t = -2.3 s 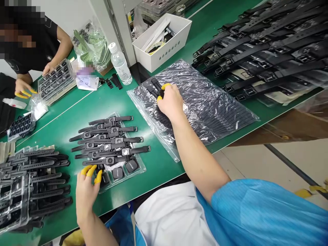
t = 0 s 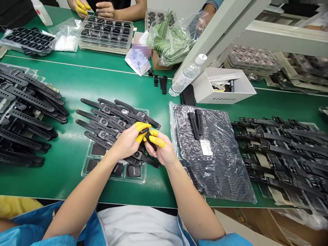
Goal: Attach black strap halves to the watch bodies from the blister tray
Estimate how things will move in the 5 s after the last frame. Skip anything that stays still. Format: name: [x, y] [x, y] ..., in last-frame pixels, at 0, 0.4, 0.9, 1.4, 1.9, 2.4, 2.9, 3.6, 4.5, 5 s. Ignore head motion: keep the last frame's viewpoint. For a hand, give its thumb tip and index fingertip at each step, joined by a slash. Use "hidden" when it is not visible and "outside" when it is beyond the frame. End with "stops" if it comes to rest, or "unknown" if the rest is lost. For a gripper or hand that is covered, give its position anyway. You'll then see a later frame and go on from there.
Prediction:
black square watch body: [143, 131] [145, 133] [145, 133] [145, 132] [148, 132] [145, 132] [128, 122] [142, 135] [144, 135] [142, 127]
black watch strap halves: [151, 140] [152, 143] [152, 141] [152, 141] [154, 140] [153, 141] [147, 140] [150, 146] [149, 147] [148, 135]
left hand: [140, 134]/[151, 126] [138, 137]/[153, 129] [139, 137]/[152, 128] [138, 137]/[150, 128] [143, 138]/[153, 127] [144, 137]/[149, 127] [135, 120]/[130, 119] [137, 137]/[151, 128] [143, 139]/[150, 130] [139, 129]/[143, 116]
right hand: [149, 135]/[149, 138] [150, 137]/[148, 141] [150, 136]/[149, 139] [150, 135]/[149, 138] [152, 134]/[152, 138] [152, 132]/[151, 138] [145, 134]/[143, 145] [145, 137]/[145, 142] [146, 134]/[149, 139] [145, 133]/[145, 132]

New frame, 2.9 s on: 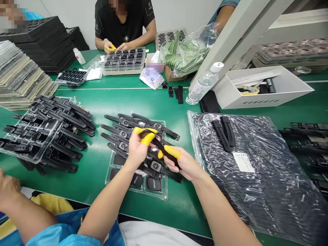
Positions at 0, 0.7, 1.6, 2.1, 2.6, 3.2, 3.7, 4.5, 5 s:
black square watch body: [145, 134] [160, 146] [162, 146] [160, 138] [148, 145] [117, 156] [117, 159] stops
black square watch body: [154, 184] [154, 184] [154, 184] [154, 184] [154, 184] [154, 184] [154, 184] [152, 181] [160, 146]
black watch strap halves: [165, 152] [170, 157] [168, 158] [166, 146] [154, 143] [131, 166] [131, 166] [131, 166] hidden
black watch strap halves: [221, 135] [221, 135] [221, 135] [221, 135] [221, 135] [214, 128] [211, 131] [205, 136] [193, 140]
left hand: [152, 132]/[147, 130] [156, 147]/[169, 139] [161, 150]/[168, 141] [156, 140]/[159, 128] [123, 144]/[129, 140] [107, 155]/[111, 153] [110, 151]/[109, 151] [154, 187]/[152, 187] [165, 150]/[163, 144]
right hand: [163, 145]/[162, 157] [162, 149]/[163, 153] [164, 145]/[168, 150] [163, 144]/[163, 143] [175, 139]/[172, 139] [202, 136]/[207, 131] [202, 136]/[206, 135] [210, 139]/[207, 132] [193, 136]/[195, 133]

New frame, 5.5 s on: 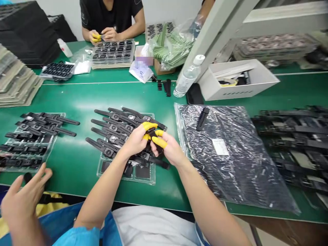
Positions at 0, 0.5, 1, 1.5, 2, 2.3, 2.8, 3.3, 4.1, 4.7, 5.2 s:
black square watch body: [151, 132] [153, 130] [153, 133] [149, 130] [135, 121] [151, 132] [152, 130] [152, 131] [154, 132] [143, 121] [150, 120]
black watch strap halves: [156, 139] [159, 139] [160, 139] [162, 142] [153, 138] [155, 149] [155, 147] [154, 147] [155, 146] [154, 130] [162, 127]
left hand: [145, 135]/[157, 126] [147, 133]/[157, 125] [150, 136]/[157, 128] [153, 133]/[153, 126] [139, 120]/[136, 116] [146, 136]/[157, 126] [147, 133]/[156, 124] [146, 133]/[157, 125] [152, 133]/[160, 128] [147, 121]/[145, 113] [145, 129]/[144, 115]
right hand: [151, 137]/[153, 139] [155, 135]/[157, 136] [156, 133]/[160, 138] [158, 130]/[158, 136] [155, 131]/[158, 135] [149, 137]/[153, 141] [152, 134]/[155, 137] [153, 133]/[155, 136] [154, 132]/[157, 136] [153, 130]/[152, 129] [161, 127]/[157, 123]

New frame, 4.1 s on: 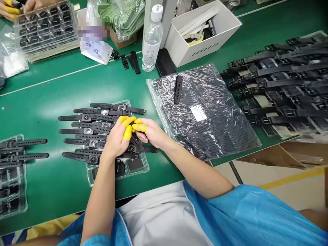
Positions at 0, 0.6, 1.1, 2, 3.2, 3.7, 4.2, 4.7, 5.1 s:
black square watch body: [132, 125] [116, 117] [122, 115] [131, 163] [133, 165] stops
black square watch body: [120, 167] [120, 167] [120, 167] hidden [115, 179] [112, 180] [141, 191] [136, 167] [137, 164]
black watch strap halves: [137, 140] [130, 124] [137, 118] [145, 164] [150, 168] [150, 168] [150, 168] hidden hidden
black watch strap halves: [178, 90] [178, 90] [178, 90] [178, 90] hidden [240, 190] [160, 207] [149, 178] [149, 171]
left hand: [130, 128]/[136, 119] [119, 117]/[116, 107] [120, 128]/[113, 112] [116, 163]/[119, 157] [119, 178]/[119, 173] [114, 176]/[113, 173] [142, 193]/[145, 178] [133, 171]/[139, 159] [134, 169]/[139, 154]
right hand: [130, 127]/[136, 129] [129, 124]/[130, 123] [136, 119]/[131, 115] [151, 167]/[148, 163] unknown

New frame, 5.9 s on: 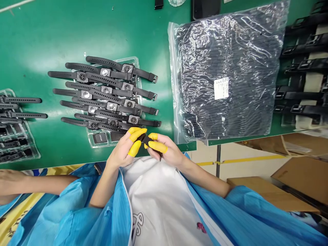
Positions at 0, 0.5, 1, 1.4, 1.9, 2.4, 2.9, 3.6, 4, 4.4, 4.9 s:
black square watch body: [142, 137] [141, 140] [101, 130] [145, 147] [144, 147] [140, 149] [117, 138] [113, 136] [113, 136] hidden hidden
black watch strap halves: [151, 144] [156, 142] [133, 143] [155, 158] [154, 158] [149, 153] [130, 143] [129, 146] hidden hidden hidden
clear zip bag of black straps: [224, 79] [224, 79] [224, 79] [224, 79] [224, 79] [224, 79] [224, 79] [224, 79] [217, 87] [218, 91] [219, 90]
left hand: [138, 145]/[147, 130] [149, 143]/[148, 135] [111, 131]/[109, 125] [137, 149]/[151, 138] [141, 155]/[151, 138] [138, 155]/[145, 139] [93, 146]/[100, 142] [123, 130]/[123, 121] [179, 87]/[166, 73] [175, 88]/[171, 77] [168, 99]/[174, 94]
right hand: [148, 142]/[150, 147] [159, 142]/[154, 143] [150, 152]/[152, 149] [145, 153]/[148, 157] [147, 150]/[147, 153] [143, 151]/[145, 153] [137, 148]/[139, 149] [170, 111]/[174, 105] [172, 103]/[178, 100] [180, 99]/[178, 101] [178, 99]/[182, 104]

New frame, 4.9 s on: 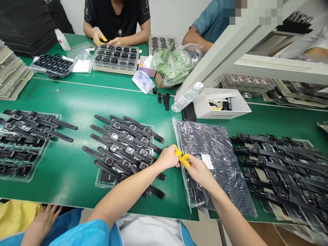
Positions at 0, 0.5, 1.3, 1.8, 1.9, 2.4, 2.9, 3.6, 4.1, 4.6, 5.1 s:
clear zip bag of black straps: [210, 164] [210, 160] [217, 160] [211, 159] [213, 160] [212, 159] [212, 159] [210, 158] [210, 161] stops
left hand: [174, 157]/[179, 155] [174, 157]/[177, 155] [184, 163]/[189, 159] [183, 161]/[181, 158] [182, 161]/[181, 158] [182, 166]/[183, 167] [181, 165]/[182, 167] [180, 175]/[180, 178] [172, 202]/[171, 198] [106, 184]/[108, 181] [106, 181]/[107, 178]
right hand: [183, 160]/[185, 165] [226, 152]/[232, 158] [175, 159]/[173, 145] [191, 157]/[200, 135] [196, 172]/[196, 140] [196, 171]/[193, 143] [189, 173]/[187, 142] [181, 164]/[180, 141] [186, 145]/[189, 141] [176, 144]/[176, 141] [176, 139]/[174, 138]

